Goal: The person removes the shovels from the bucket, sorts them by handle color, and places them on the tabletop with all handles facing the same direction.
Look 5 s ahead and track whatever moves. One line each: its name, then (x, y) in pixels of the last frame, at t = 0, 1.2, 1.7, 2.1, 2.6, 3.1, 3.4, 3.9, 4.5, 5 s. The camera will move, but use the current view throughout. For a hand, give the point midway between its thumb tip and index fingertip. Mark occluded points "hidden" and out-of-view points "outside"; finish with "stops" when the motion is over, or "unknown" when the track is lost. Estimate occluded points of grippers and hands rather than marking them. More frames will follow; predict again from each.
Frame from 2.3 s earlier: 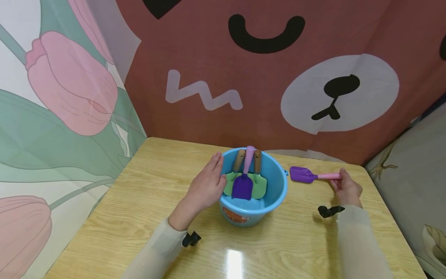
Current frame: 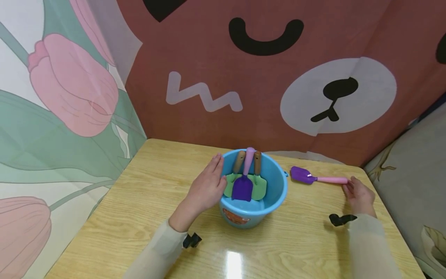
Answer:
right hand: (354, 176) (356, 174) (356, 169) (354, 166) (349, 160) (344, 155) (340, 151) (327, 143) (300, 132) (287, 131)

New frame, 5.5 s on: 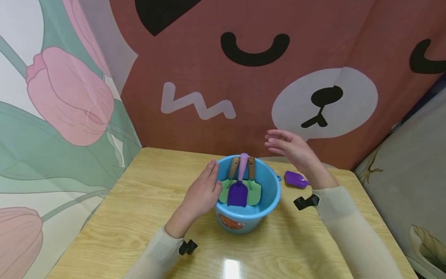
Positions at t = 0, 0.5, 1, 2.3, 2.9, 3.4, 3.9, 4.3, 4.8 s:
purple shovel with pink handle: (240, 181) (240, 181) (240, 181) (239, 183) (238, 186) (238, 185) (238, 177) (244, 172) (248, 169)
right hand: (270, 136) (259, 142) (248, 149) (240, 162) (236, 174) (236, 174) (239, 164) (245, 153) (249, 147)

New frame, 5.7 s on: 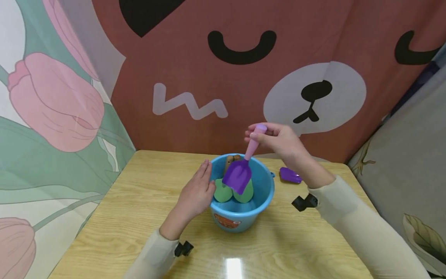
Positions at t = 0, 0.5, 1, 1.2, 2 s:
purple shovel with pink handle: (246, 160) (250, 157) (256, 156) (260, 155) (273, 154)
right hand: (251, 132) (259, 127) (268, 124) (274, 124) (292, 122)

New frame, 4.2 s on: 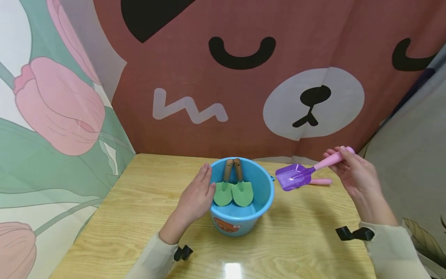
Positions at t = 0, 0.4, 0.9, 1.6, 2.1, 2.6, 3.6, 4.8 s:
purple shovel with pink handle: (311, 170) (313, 175) (314, 180) (314, 186) (312, 192) (309, 195) (309, 198) (309, 199)
right hand: (341, 147) (344, 155) (345, 163) (344, 174) (342, 180) (337, 183) (335, 187) (333, 189)

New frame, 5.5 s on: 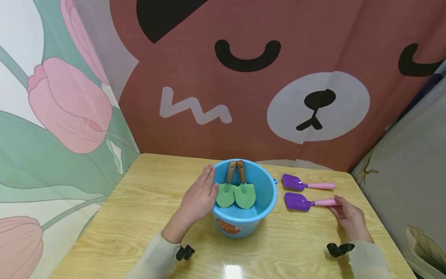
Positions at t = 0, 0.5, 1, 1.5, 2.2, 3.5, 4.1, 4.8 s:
right hand: (338, 197) (344, 196) (350, 195) (355, 191) (342, 178) (309, 169) (292, 165) (275, 162)

